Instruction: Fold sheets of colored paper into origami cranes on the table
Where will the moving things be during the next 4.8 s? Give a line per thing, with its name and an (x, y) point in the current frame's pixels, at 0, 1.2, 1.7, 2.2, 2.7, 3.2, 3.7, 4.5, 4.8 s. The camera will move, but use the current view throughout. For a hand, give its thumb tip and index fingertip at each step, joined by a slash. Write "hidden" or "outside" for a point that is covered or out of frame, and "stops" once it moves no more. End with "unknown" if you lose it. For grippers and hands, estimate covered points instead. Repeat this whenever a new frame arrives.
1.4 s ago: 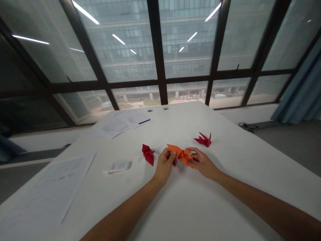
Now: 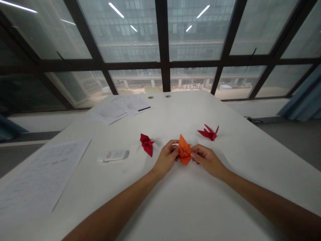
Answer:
orange origami crane: (184, 151) (187, 143) (185, 160) (192, 146) (189, 146) (189, 148) (189, 151) (189, 154) (188, 154)
left hand: (182, 148)/(182, 144) (179, 144)/(179, 141) (190, 162)/(186, 152) (182, 150)/(185, 142) (190, 155)/(185, 145) (190, 157)/(188, 150) (188, 156)/(186, 150) (184, 158)/(186, 154) (185, 157)/(187, 153)
right hand: (191, 154)/(191, 155) (195, 150)/(195, 149) (191, 157)/(189, 154) (193, 149)/(195, 156) (190, 154)/(190, 154) (191, 153)/(190, 146) (192, 152)/(194, 154) (197, 151)/(194, 146) (197, 149)/(194, 147)

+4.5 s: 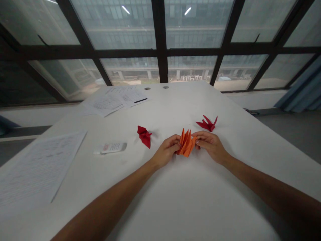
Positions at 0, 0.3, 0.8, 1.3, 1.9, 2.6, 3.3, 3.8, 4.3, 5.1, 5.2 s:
left hand: (182, 148)/(184, 144) (183, 147)/(185, 144) (181, 147)/(183, 142) (182, 147)/(184, 144) (184, 145)/(184, 141) (189, 148)/(187, 141) (188, 145)/(183, 141) (180, 136)/(178, 142) (182, 138)/(178, 137) (185, 143)/(184, 145) (185, 142)/(184, 145)
right hand: (195, 141)/(192, 137) (195, 139)/(192, 137) (196, 139)/(193, 137) (199, 142)/(195, 142) (194, 136)/(198, 137) (187, 149)/(186, 146) (188, 148)/(191, 141) (191, 150)/(192, 148) (193, 145)/(196, 144) (192, 143)/(196, 146) (192, 142)/(195, 146)

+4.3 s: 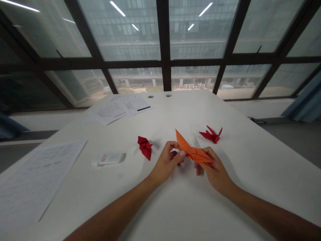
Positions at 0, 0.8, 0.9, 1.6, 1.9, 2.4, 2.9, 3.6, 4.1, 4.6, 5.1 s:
orange origami crane: (193, 153) (190, 155) (189, 155) (186, 161) (189, 162) (186, 159) (186, 162) (192, 159) (194, 161) (193, 156) (184, 156)
left hand: (184, 151)/(180, 149) (188, 157)/(187, 159) (187, 156)/(186, 159) (181, 148)/(180, 156) (190, 161)/(187, 158) (185, 156)/(184, 152) (189, 155)/(186, 153) (192, 160)/(192, 159) (190, 159)/(183, 162) (186, 155)/(184, 156) (183, 155)/(179, 152)
right hand: (197, 159)/(199, 158) (195, 157)/(199, 160) (196, 156)/(199, 160) (189, 165)/(189, 157) (191, 163)/(191, 157) (191, 164)/(190, 157) (192, 159)/(191, 159) (194, 160)/(190, 161) (188, 164)/(188, 163) (191, 159)/(187, 159) (189, 167)/(194, 165)

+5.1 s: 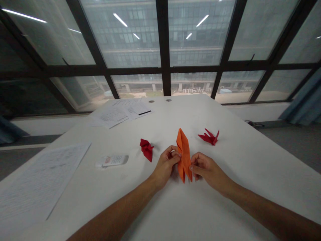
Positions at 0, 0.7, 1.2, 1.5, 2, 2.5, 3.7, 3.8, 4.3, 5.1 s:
orange origami crane: (184, 157) (188, 163) (188, 163) (189, 162) (188, 166) (190, 164) (192, 163) (193, 163) (191, 166) (193, 163)
left hand: (183, 156)/(179, 153) (193, 167)/(187, 161) (190, 158)/(186, 153) (188, 159)/(183, 147) (187, 159)/(185, 162) (187, 160)/(186, 161) (190, 163)/(188, 151) (189, 162)/(189, 154) (189, 162)/(184, 162) (185, 157)/(190, 160)
right hand: (188, 167)/(193, 166) (191, 162)/(194, 169) (191, 160)/(195, 163) (192, 159)/(192, 163) (190, 166)/(191, 168) (194, 162)/(196, 155) (197, 161)/(197, 159) stops

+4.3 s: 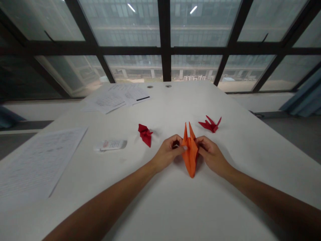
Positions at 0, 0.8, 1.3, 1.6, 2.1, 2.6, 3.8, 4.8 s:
left hand: (189, 148)/(183, 147) (185, 143)/(189, 145) (190, 148)/(185, 141) (182, 141)/(179, 134) (183, 141)/(179, 137) (183, 141)/(180, 137) (182, 147)/(188, 141) (180, 143)/(179, 145)
right hand: (195, 147)/(194, 146) (195, 146)/(194, 145) (192, 149)/(192, 147) (194, 145)/(194, 146) (189, 149)/(187, 147) (194, 142)/(197, 148) (198, 145)/(192, 143) (193, 148)/(194, 144)

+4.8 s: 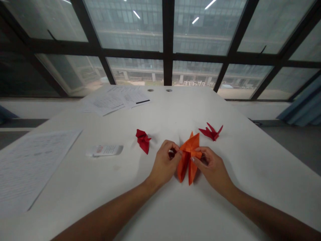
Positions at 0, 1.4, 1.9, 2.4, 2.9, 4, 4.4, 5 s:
orange origami crane: (189, 157) (188, 160) (189, 159) (189, 156) (189, 157) (197, 144) (197, 142) (200, 147)
left hand: (180, 152)/(179, 154) (177, 158)/(183, 146) (180, 154)/(183, 149) (174, 153)/(180, 151) (171, 157)/(182, 152) (173, 144)/(177, 134) (177, 136)/(176, 130) (184, 144)/(181, 133)
right hand: (193, 157)/(194, 152) (198, 161)/(195, 154) (197, 153)/(197, 156) (201, 152)/(200, 146) (202, 155)/(195, 150) (204, 144)/(203, 140) (205, 144)/(204, 138) (199, 152)/(196, 153)

